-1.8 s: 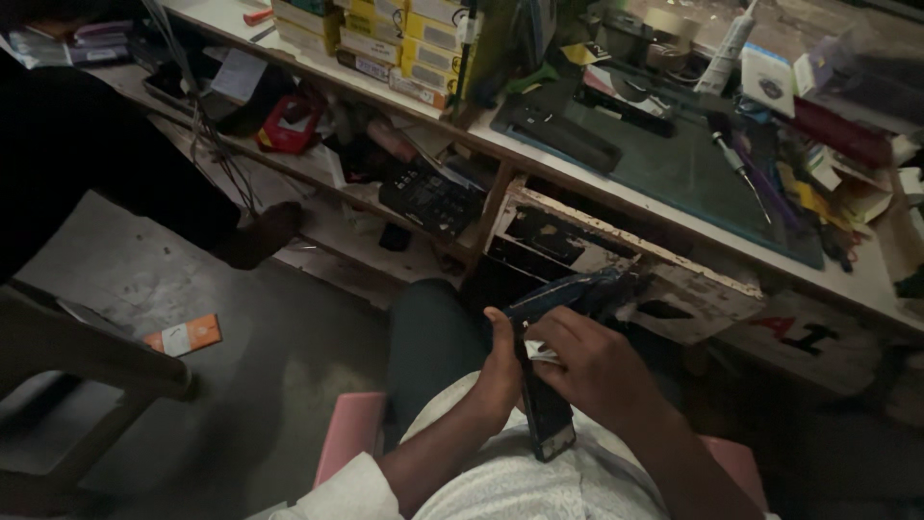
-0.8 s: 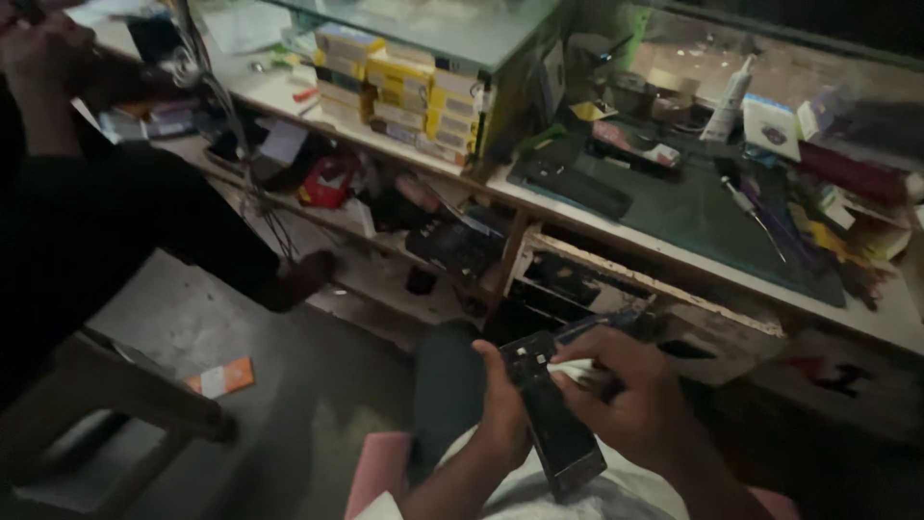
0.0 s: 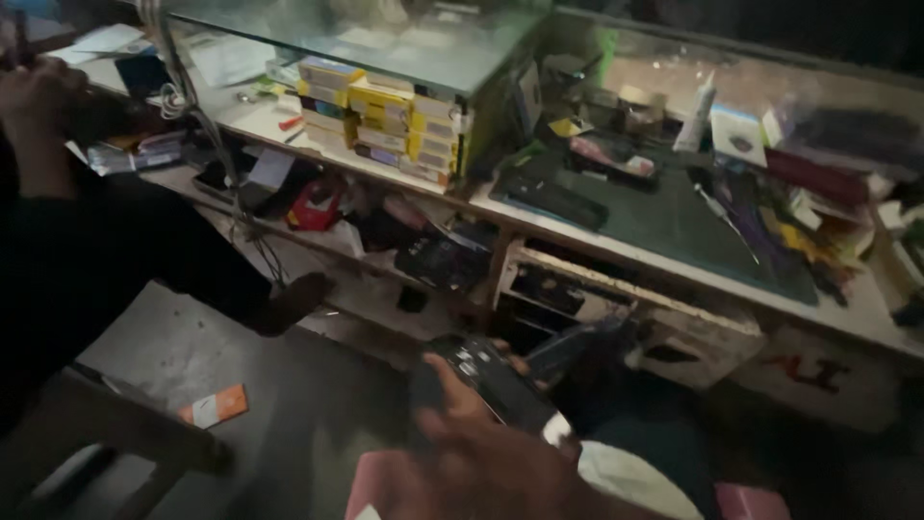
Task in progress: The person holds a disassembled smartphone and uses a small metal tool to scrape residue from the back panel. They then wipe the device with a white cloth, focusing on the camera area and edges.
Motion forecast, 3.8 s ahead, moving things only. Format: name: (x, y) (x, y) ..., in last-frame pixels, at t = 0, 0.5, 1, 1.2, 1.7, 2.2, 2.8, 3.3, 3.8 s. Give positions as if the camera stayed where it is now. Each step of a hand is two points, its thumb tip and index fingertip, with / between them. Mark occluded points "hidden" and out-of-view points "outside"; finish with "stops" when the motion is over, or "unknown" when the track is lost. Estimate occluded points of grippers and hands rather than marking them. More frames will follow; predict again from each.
black smartphone without back cover: (498, 387) (519, 399) (530, 413) (529, 421) (544, 438) (549, 444) (546, 439) (549, 452) (551, 459)
small white cloth: (556, 429) (553, 446) (550, 464) (574, 422) (590, 419) (569, 381) (569, 377) (541, 403) (538, 409)
left hand: (426, 366)/(500, 353) (465, 379)/(534, 380) (466, 370)/(540, 377) (464, 369)/(536, 376) (466, 369)/(547, 378) (474, 373)/(553, 384) (473, 369)/(558, 387) (476, 370)/(544, 378) (477, 372)/(542, 380)
right hand: (478, 482)/(421, 419) (526, 500)/(504, 488) (546, 439)/(566, 426) (549, 437)/(569, 424) (568, 419)/(571, 410) (556, 394)/(552, 377) (556, 390)/(552, 372) (540, 414)/(529, 389) (538, 425)/(527, 394)

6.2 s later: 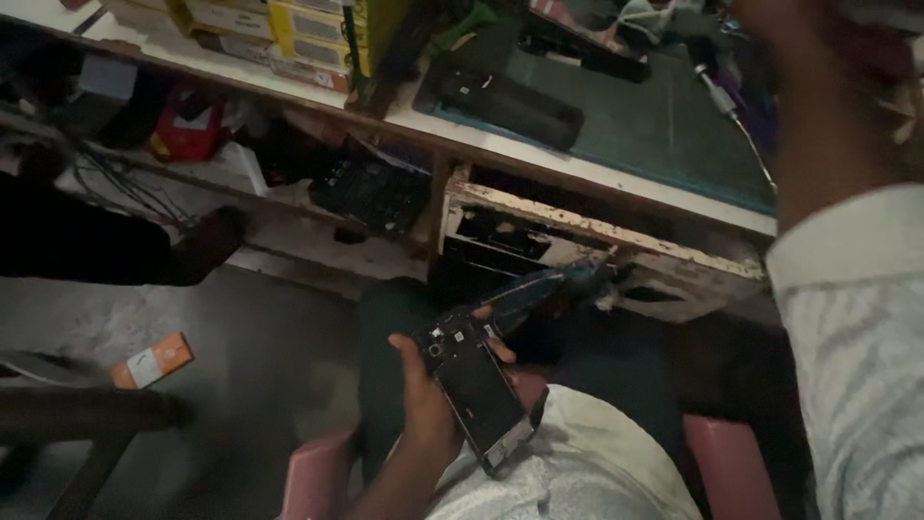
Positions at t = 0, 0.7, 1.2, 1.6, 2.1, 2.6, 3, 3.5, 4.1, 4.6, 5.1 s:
black smartphone without back cover: (475, 390) (479, 403) (500, 427) (498, 430) (501, 427) (503, 418) (507, 419) (509, 417) (499, 406) (502, 396) (506, 389)
left hand: (389, 329)/(486, 309) (392, 334)/(512, 334) (408, 340)/(537, 350) (408, 341)/(544, 365) (415, 339)/(543, 360) (431, 333)/(540, 356) (439, 338)/(536, 350) (453, 335)/(537, 352) (442, 331)/(523, 342) (515, 379)/(518, 330) (523, 376)/(521, 340)
right hand: (744, 6)/outside (518, 334)/(504, 303) (525, 346)/(514, 334) (534, 335)/(518, 333) (548, 349)/(524, 324) (530, 370)/(515, 329) (532, 395)/(518, 317) (547, 471)/(543, 342) (541, 455)/(540, 355) (560, 427)/(559, 371) (559, 425)/(559, 389)

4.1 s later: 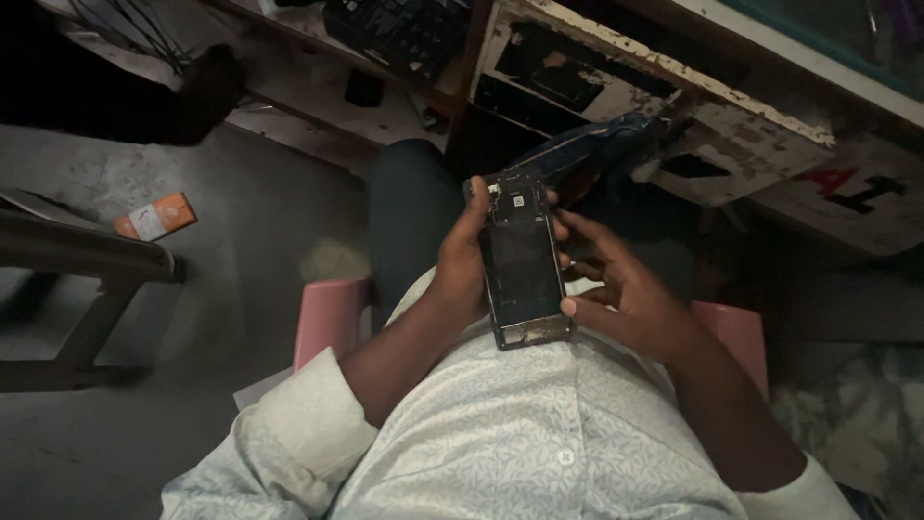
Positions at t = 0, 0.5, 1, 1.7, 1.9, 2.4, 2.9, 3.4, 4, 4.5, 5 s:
black smartphone without back cover: (520, 260) (524, 249) (527, 247) (541, 265) (541, 265) (537, 260) (533, 258) (532, 255) (525, 236) (523, 237) (504, 232)
left hand: (467, 177)/(550, 197) (543, 225)/(546, 185) (548, 230)/(546, 201) (565, 252)/(562, 221) (567, 254)/(564, 222) (561, 248)/(560, 216) (556, 240)/(552, 204) (549, 236)/(546, 208) (538, 217)/(534, 199) (532, 213)/(520, 164) (435, 173)/(484, 152)
right hand: (560, 306)/(565, 217) (578, 287)/(581, 235) (580, 282)/(581, 249) (580, 246)/(583, 257) (578, 249)/(577, 252) (599, 315)/(599, 307) (602, 314)/(595, 301) (595, 299)/(593, 291) (562, 313)/(579, 249) (573, 300)/(577, 251) (539, 332)/(541, 302)

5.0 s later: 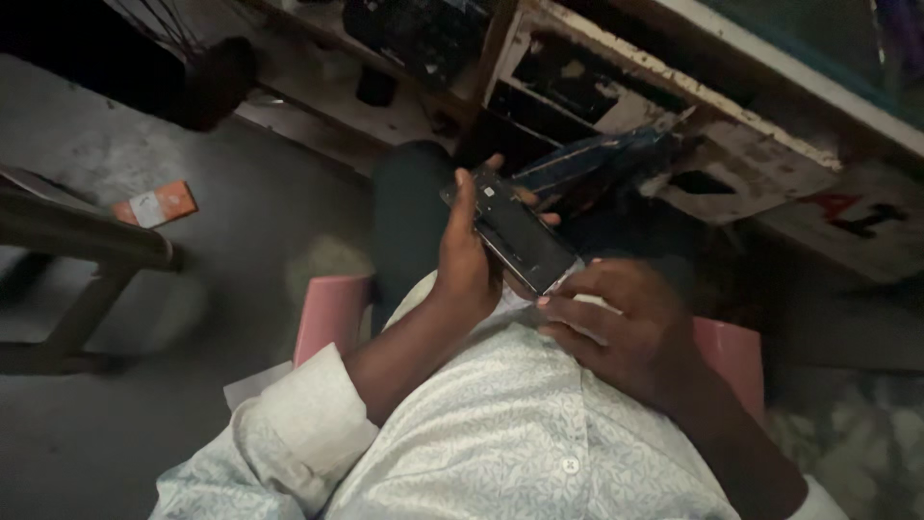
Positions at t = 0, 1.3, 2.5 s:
black smartphone without back cover: (515, 234) (517, 255) (517, 258)
left hand: (453, 172)/(498, 154) (450, 198)/(501, 191) (447, 202)/(503, 204)
right hand: (548, 335)/(553, 305) (526, 335)/(513, 284) (524, 336)/(512, 287)

